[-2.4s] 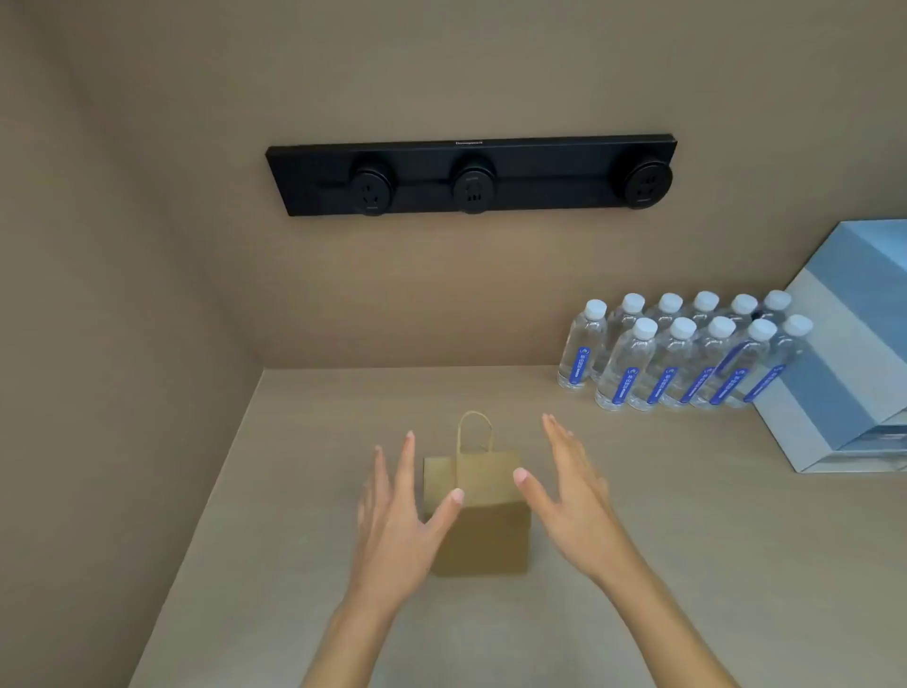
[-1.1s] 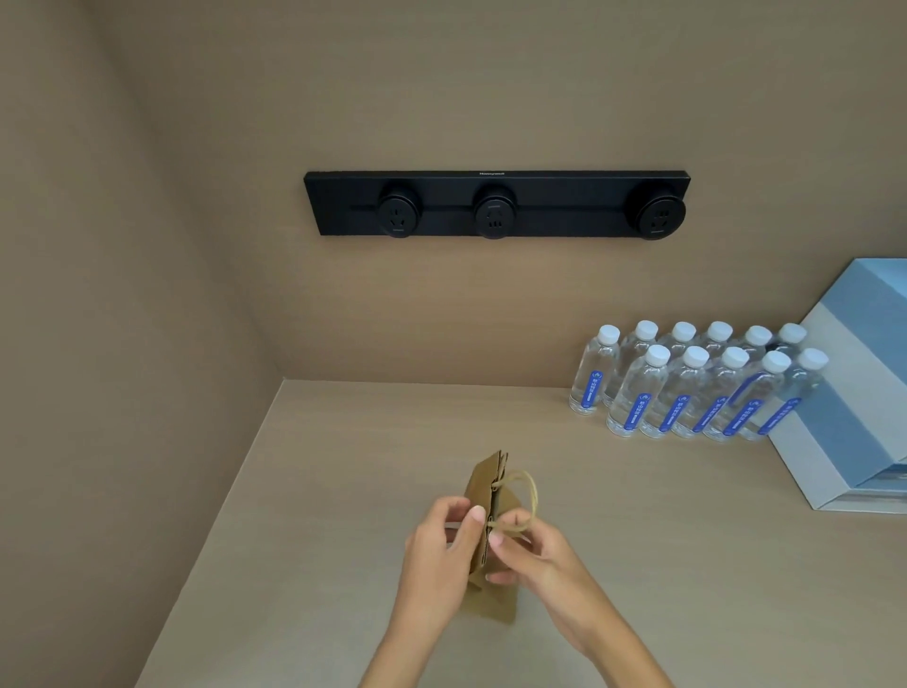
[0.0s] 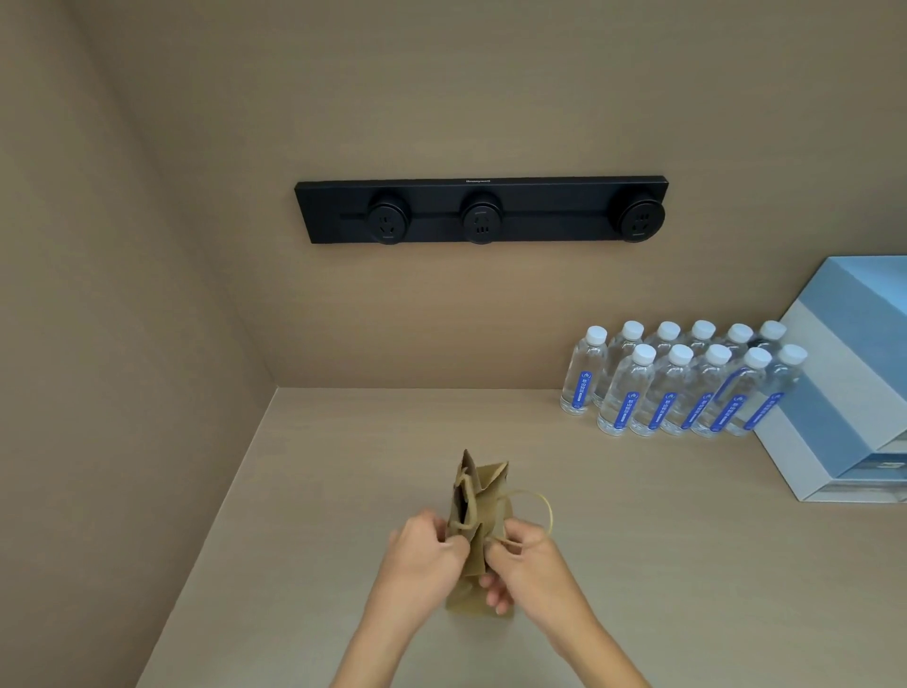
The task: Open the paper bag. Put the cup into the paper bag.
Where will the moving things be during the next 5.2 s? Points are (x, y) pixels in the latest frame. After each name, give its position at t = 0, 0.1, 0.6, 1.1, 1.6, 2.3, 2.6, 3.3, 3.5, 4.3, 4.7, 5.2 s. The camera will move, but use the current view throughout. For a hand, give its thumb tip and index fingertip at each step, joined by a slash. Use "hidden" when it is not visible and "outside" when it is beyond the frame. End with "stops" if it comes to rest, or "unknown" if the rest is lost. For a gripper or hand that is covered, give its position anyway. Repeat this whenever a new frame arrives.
brown paper bag: (479, 533) (475, 535) (476, 551) (485, 563) (492, 578) (515, 580) (514, 597) (526, 585) (524, 583) (523, 575) (518, 581) (508, 573)
white and blue packet: hidden hidden (476, 579) (476, 579) (476, 579) (479, 609) (483, 605) (496, 595) (486, 595) (513, 585) (494, 614) hidden
left hand: (450, 545)/(450, 553) (429, 539)/(430, 554) (419, 503)/(416, 515) (452, 512)/(467, 515) (411, 589)/(439, 517) (454, 620)/(461, 532) (449, 621)/(456, 528) (464, 614)/(480, 527) (465, 611)/(478, 525) (473, 618)/(482, 522) (469, 626)/(472, 532) (461, 614)/(463, 522)
right hand: (488, 550)/(482, 561) (501, 554)/(501, 561) (529, 606)/(504, 530) (506, 524)/(512, 540) (578, 581)/(549, 555) (503, 596)/(499, 582) (487, 584)/(475, 570) (519, 589)/(495, 576) (509, 589)/(485, 593) (507, 568)/(508, 553) (476, 606)/(471, 601) (489, 588)/(487, 583)

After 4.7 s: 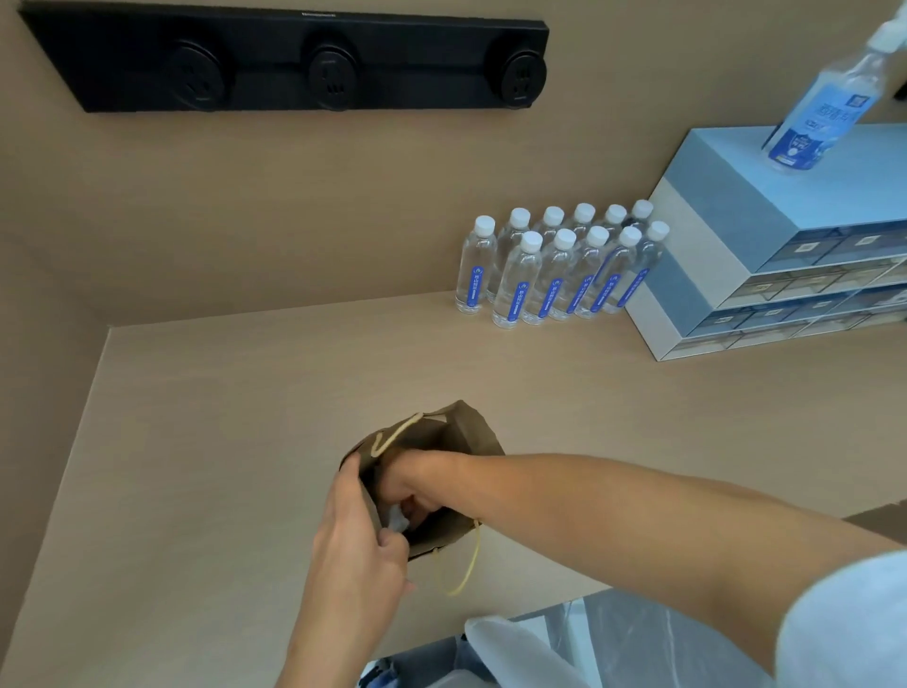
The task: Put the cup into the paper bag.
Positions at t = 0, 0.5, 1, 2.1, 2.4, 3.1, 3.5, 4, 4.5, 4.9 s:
paper cup: hidden hidden (392, 503) (380, 496) (388, 498) hidden hidden (389, 476) stops
thin black stirrer: hidden hidden hidden hidden hidden hidden hidden hidden (398, 502) (396, 483)
left hand: (377, 535)/(370, 445) (366, 526)/(358, 437) (369, 532)/(356, 440) (369, 548)/(348, 435) (370, 546)/(355, 439) (367, 538)/(358, 433) (370, 526)/(358, 429) (384, 512)/(378, 424) stops
right hand: (386, 511)/(383, 507) (398, 492)/(396, 487) (407, 494)/(402, 473) (425, 470)/(425, 462) (428, 473)/(439, 464) (397, 521)/(404, 528) unknown

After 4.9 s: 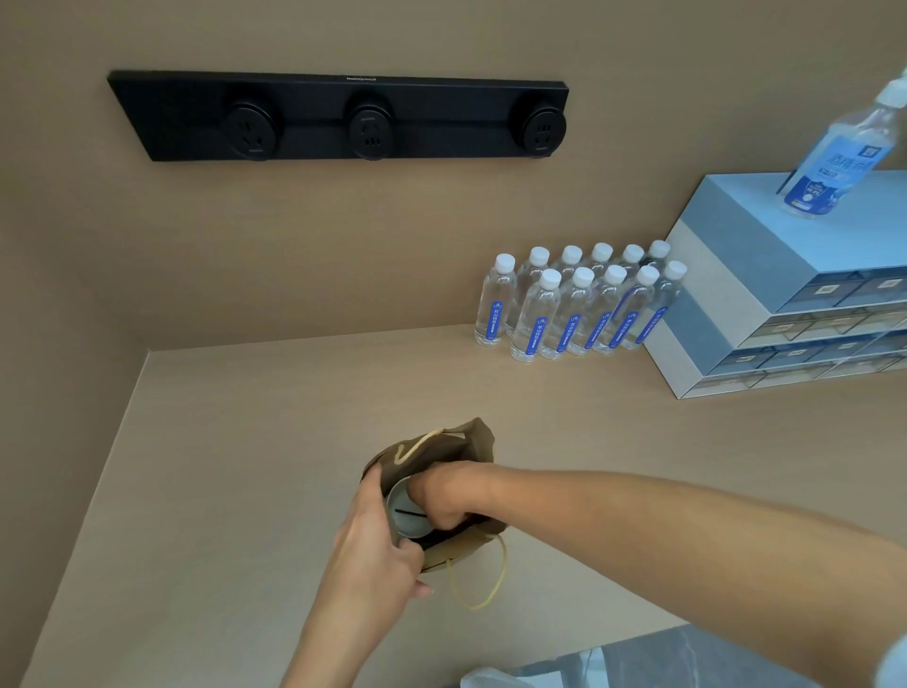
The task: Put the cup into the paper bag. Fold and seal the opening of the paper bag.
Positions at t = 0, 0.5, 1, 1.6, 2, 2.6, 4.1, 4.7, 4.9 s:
brown paper bag: (435, 496) (430, 484) (435, 475) (439, 502) (448, 499) (442, 509) (455, 508) (442, 517) (433, 516)
thin black stirrer: (414, 514) (424, 495) (424, 495) hidden hidden hidden hidden hidden hidden
left hand: (398, 545)/(396, 454) (397, 508)/(386, 443) (379, 454)/(375, 420) (412, 488)/(409, 493) (435, 518)/(423, 479) (415, 511)/(418, 491) (460, 474)/(446, 473) (421, 502)/(410, 501) (407, 516)/(410, 509)
right hand: (451, 510)/(446, 508) (442, 472)/(437, 482) (496, 422)/(477, 404) (459, 459)/(465, 464) (460, 500)/(463, 444) (469, 496)/(466, 474) (467, 501)/(473, 499) (472, 505)/(487, 510) (465, 493)/(472, 463)

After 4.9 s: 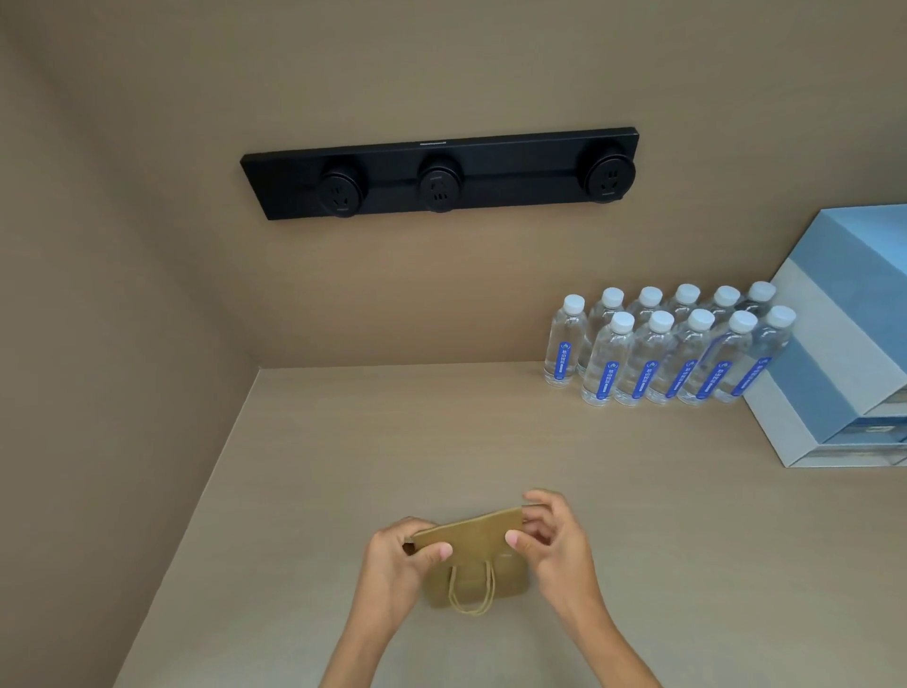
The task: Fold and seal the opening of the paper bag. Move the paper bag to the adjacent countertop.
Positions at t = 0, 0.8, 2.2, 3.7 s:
brown paper bag: (472, 559) (494, 572) hidden outside
right hand: (509, 540)/(518, 510) (535, 563)/(542, 579) unknown

